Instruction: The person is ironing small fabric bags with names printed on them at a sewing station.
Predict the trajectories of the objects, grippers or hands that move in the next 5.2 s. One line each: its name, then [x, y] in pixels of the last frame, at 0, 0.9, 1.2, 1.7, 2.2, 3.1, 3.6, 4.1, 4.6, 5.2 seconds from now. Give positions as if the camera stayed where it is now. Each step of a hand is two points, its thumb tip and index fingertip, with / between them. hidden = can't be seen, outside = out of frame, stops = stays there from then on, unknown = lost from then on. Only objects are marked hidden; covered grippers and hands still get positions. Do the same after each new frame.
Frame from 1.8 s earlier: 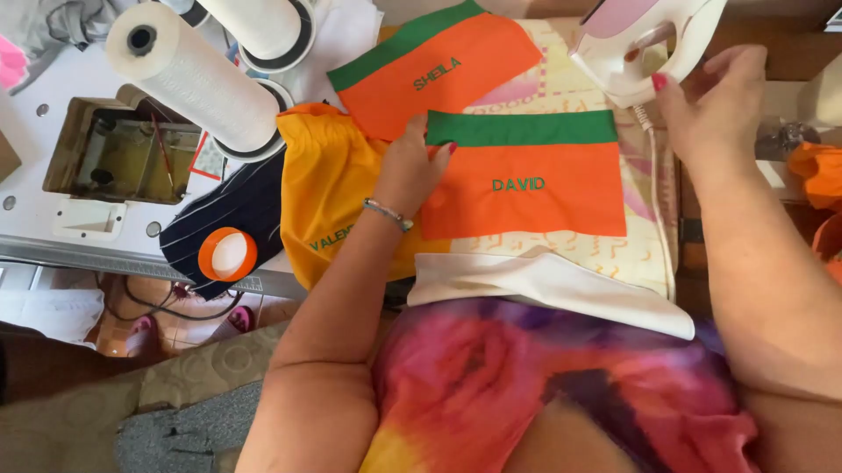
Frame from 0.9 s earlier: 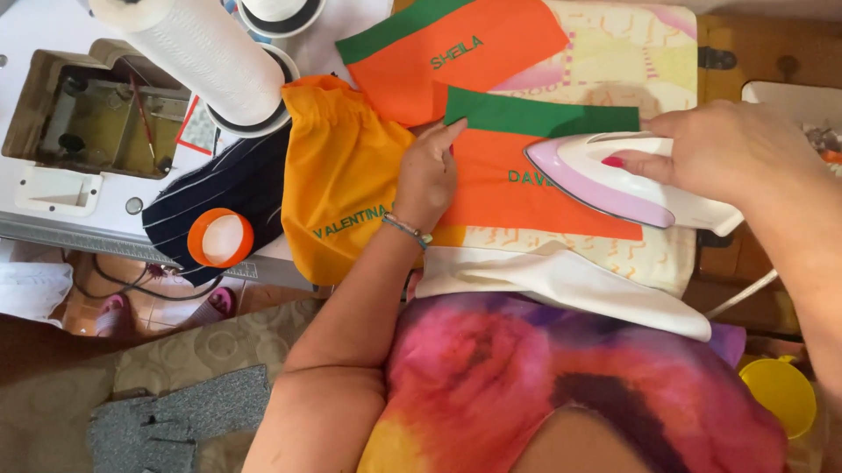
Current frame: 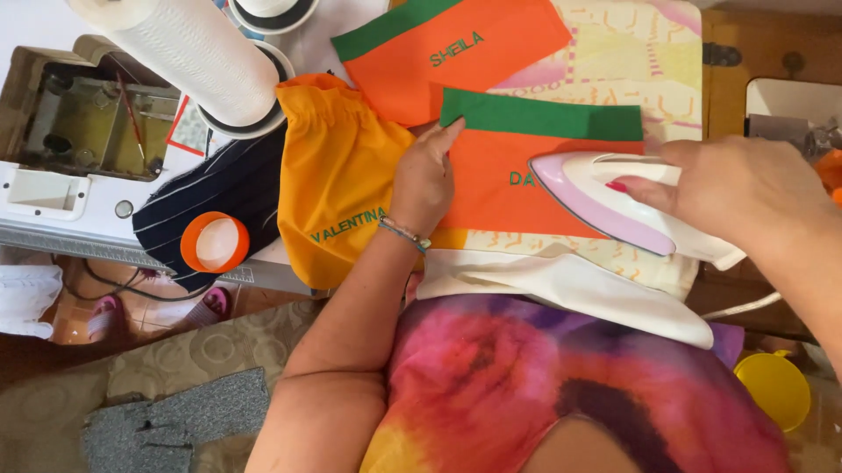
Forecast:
white and lilac iron: [634, 202] [510, 216] [599, 215] [527, 191] [617, 155] [618, 164] [688, 60] [752, 13] [745, 4] [745, 4]
orange and green DAVID fabric piece: [537, 163] [537, 163] [537, 163] [537, 163] [537, 163] [537, 163] [539, 168] [581, 190] [509, 50] [452, 47]
left hand: [438, 159]/[460, 121] [401, 141]/[400, 108] [405, 145]/[408, 110] [423, 165]/[424, 122] [433, 160]/[442, 121] [450, 156]/[451, 125] [488, 128]/[491, 104] [561, 158]/[572, 155] outside outside
right hand: [625, 187]/[639, 150] [484, 218]/[531, 201] [581, 204]/[625, 190] [496, 176]/[541, 157] [602, 143]/[657, 120] [597, 152]/[639, 126] [728, 32]/[757, 19] [735, 97]/[781, 65] [753, 230]/[763, 221] [817, 271]/[823, 255]

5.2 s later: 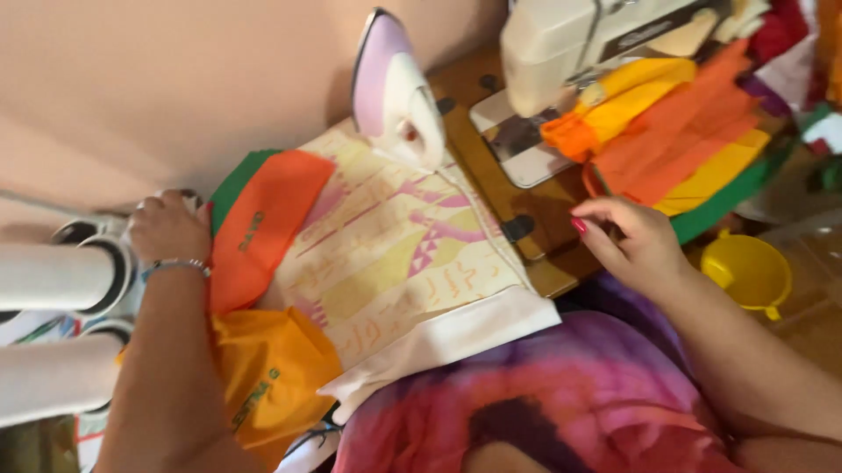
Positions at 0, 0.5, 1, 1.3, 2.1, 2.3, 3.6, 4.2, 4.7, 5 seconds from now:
white and lilac iron: [392, 99] [392, 99] [392, 99] [392, 99] [392, 99] [392, 99] [392, 99] [419, 213] [400, 236] [363, 284]
orange and green JUAN NICOLAS fabric piece: [678, 131] [678, 131] [669, 147] [668, 147] [689, 71] [736, 130] [343, 271] [314, 299] stops
left hand: [209, 206]/[171, 203] [486, 302]/[493, 275] [520, 322]/[522, 289] [517, 327]/[519, 295] [516, 327]/[517, 291] [516, 328]/[516, 283] [315, 258]/[288, 256] [331, 274]/[312, 256] [309, 288]/[302, 253] [290, 281]/[279, 259]
right hand: [581, 227]/[576, 213] [665, 156]/[655, 144] [689, 140]/[659, 106] [711, 117]/[692, 100] [823, 15]/[815, 19] [810, 66]/[815, 81] [435, 136]/[450, 113] [400, 214]/[427, 176] [368, 243]/[409, 208] [326, 301]/[364, 258]

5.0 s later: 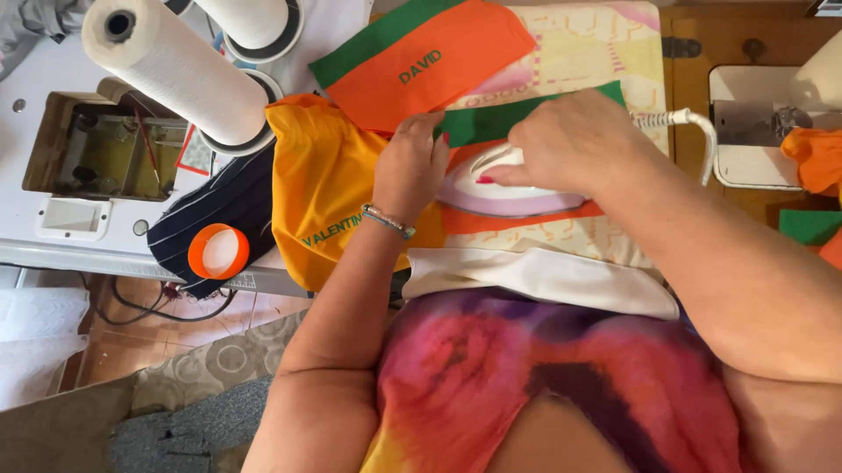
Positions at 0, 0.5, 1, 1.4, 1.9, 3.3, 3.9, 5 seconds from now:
white and lilac iron: [520, 184] [603, 158] [536, 193] [643, 158] [575, 162] [572, 135] outside outside
orange and green JUAN NICOLAS fabric piece: [507, 221] [507, 221] [507, 221] [507, 221] [507, 221] [507, 221] [539, 161] [427, 58]
left hand: [440, 141]/[439, 113] [437, 148]/[428, 112] [438, 147]/[421, 114] [470, 166]/[443, 117] [451, 167]/[447, 117] [442, 157]/[436, 123] [525, 113]/[500, 87] [402, 1]/[386, 9]
right hand: [486, 178]/[537, 160] [585, 138]/[637, 138] [517, 186]/[574, 177] [624, 122]/[672, 117] [554, 149]/[609, 139] [545, 117]/[594, 112] outside/[742, 19] [760, 262]/[769, 229]

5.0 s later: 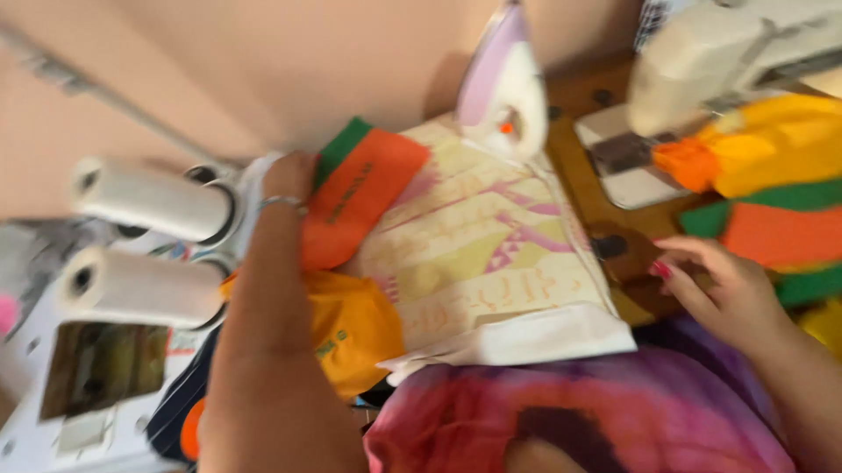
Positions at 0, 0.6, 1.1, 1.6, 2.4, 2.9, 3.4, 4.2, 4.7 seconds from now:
white and lilac iron: [504, 92] [504, 92] [504, 92] [504, 92] [504, 92] [504, 92] [479, 105] [456, 239] [506, 219]
orange and green SOFIA fabric piece: [776, 226] [822, 230] [835, 226] [742, 334] [494, 291] [426, 256] [358, 296] stops
left hand: [318, 160]/[310, 168] [496, 298]/[501, 264] [540, 346]/[552, 323] [519, 268]/[549, 255] [422, 275]/[419, 281] [390, 246]/[369, 237] [418, 262]/[389, 239] [387, 268]/[381, 245] [375, 275]/[372, 255]
right hand: [668, 275]/[661, 243] [837, 232]/[818, 203] [838, 227]/outside [602, 369]/[630, 372] [571, 217]/[573, 206] [542, 133]/[572, 129] [492, 107]/[498, 72] [427, 225]/[465, 210] [483, 193]/[526, 186]

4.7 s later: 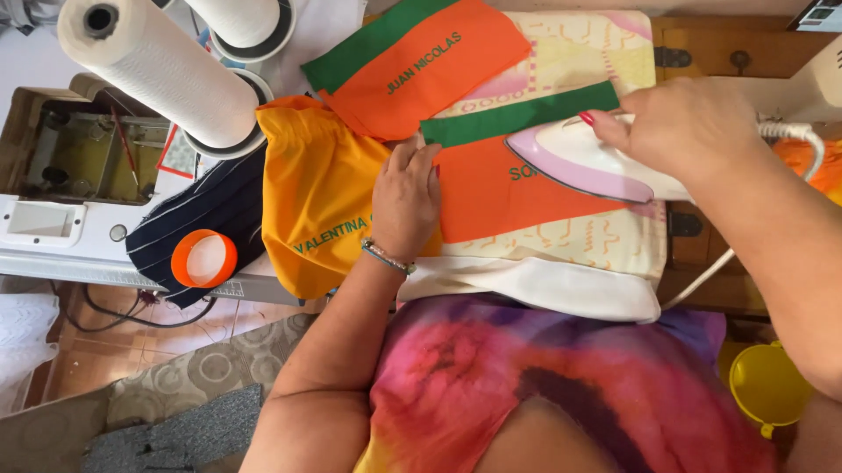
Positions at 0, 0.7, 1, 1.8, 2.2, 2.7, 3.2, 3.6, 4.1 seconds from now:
white and lilac iron: [595, 160] [619, 153] [615, 153] [541, 191] [570, 160] [534, 204] [529, 202] [566, 191] outside
orange and green SOFIA fabric piece: [524, 168] [524, 168] [524, 168] [524, 168] [524, 168] [524, 168] [524, 168] [524, 168] [550, 171]
left hand: [432, 170]/[436, 146] [445, 152]/[413, 116] [464, 155]/[445, 96] [439, 157]/[452, 123] [437, 157]/[450, 116] [430, 145]/[412, 103] [416, 148]/[403, 103] [439, 151]/[432, 106] [515, 125]/[487, 106]
right hand: [592, 120]/[633, 131] [618, 99]/[648, 114] [615, 114]/[649, 126] [533, 170]/[575, 170] [563, 123]/[610, 136] [525, 186]/[561, 177] [519, 185]/[554, 178] [561, 166]/[597, 163] [656, 14]/outside

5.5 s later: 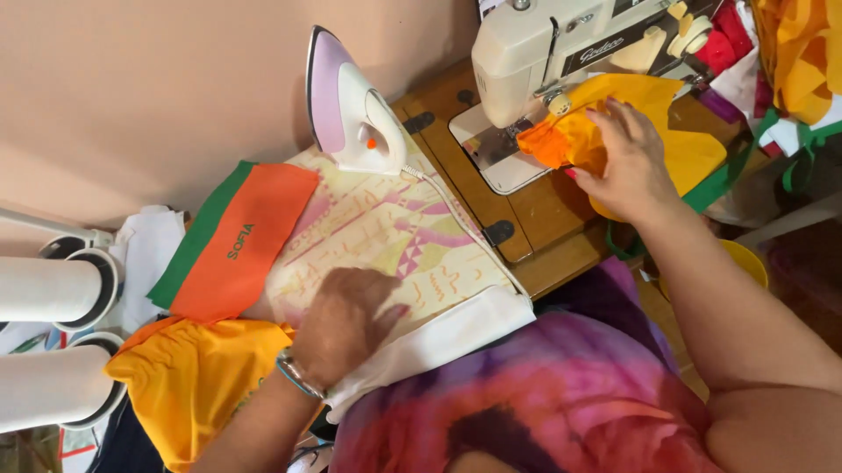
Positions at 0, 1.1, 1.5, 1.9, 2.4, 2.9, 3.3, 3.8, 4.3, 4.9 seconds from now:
white cloth: [437, 339] [454, 343] [456, 337] [473, 344] [500, 306] [485, 367] [506, 403] [588, 311] [723, 313] hidden
yellow bag with orange top: [631, 134] [631, 134] [631, 134] [631, 134] [631, 134] [631, 134] [631, 134] [631, 134] [637, 146] [625, 180]
left hand: [409, 307]/[403, 284] [445, 365]/[438, 359] [417, 362]/[422, 341] [431, 406]/[424, 378] [414, 410]/[409, 380] [370, 407]/[375, 403] [479, 397]/[488, 382] [552, 232]/[556, 185] [597, 112]/[612, 102] [719, 340]/[705, 282]
right hand: [576, 172]/[589, 114] [550, 204]/[587, 88] [502, 378]/[441, 301] [497, 293]/[492, 283] [530, 250]/[526, 232] [549, 317]/[528, 287] [516, 406]/[505, 385] [638, 306]/[637, 313] [739, 239]/[743, 194] [727, 213]/[799, 220]

